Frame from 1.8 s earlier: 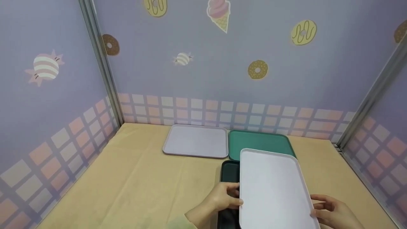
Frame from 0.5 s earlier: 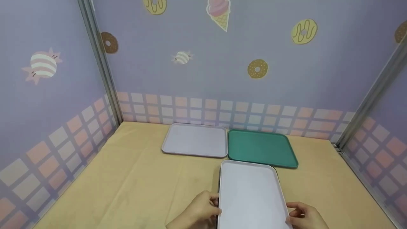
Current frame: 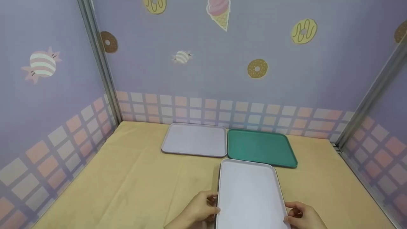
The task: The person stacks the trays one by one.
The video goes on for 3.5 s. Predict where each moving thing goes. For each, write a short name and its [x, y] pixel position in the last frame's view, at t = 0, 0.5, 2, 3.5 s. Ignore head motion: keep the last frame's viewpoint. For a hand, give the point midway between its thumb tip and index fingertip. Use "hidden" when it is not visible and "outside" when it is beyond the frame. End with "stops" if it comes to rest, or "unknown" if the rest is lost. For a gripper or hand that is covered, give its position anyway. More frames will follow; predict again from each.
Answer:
teal green tray: [261, 148] [261, 148] [282, 158] [319, 197]
right hand: [282, 209] [287, 194] [296, 183] [296, 219]

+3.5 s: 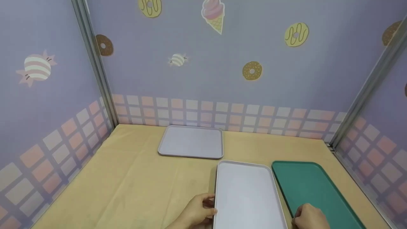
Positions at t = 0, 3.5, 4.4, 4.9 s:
teal green tray: [313, 196] [304, 187] [260, 185] [250, 191]
left hand: [213, 200] [272, 190] [224, 194] [215, 199]
right hand: [292, 219] [340, 204] [293, 200] [282, 205]

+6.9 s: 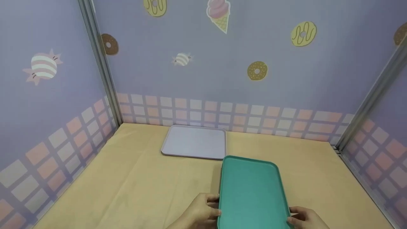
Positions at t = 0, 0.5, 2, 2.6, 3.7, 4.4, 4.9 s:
pale lavender tray: [194, 142] [194, 142] [195, 143] [190, 153] [181, 166] stops
left hand: [220, 203] [223, 196] [205, 157] [186, 169] [151, 166] stops
right hand: [284, 213] [285, 206] [286, 207] [286, 207] [286, 207] [273, 179] [222, 168]

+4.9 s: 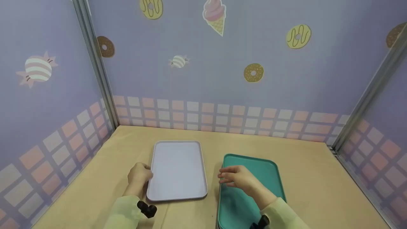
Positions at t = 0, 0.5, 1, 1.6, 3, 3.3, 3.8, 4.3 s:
pale lavender tray: [177, 170] [177, 169] [180, 164] [202, 159] [256, 189] [255, 191] stops
left hand: [147, 169] [147, 171] [150, 165] [172, 157] [222, 185] [221, 186] stops
right hand: [220, 170] [203, 173] [206, 169] [230, 163] [288, 199] [287, 201] stops

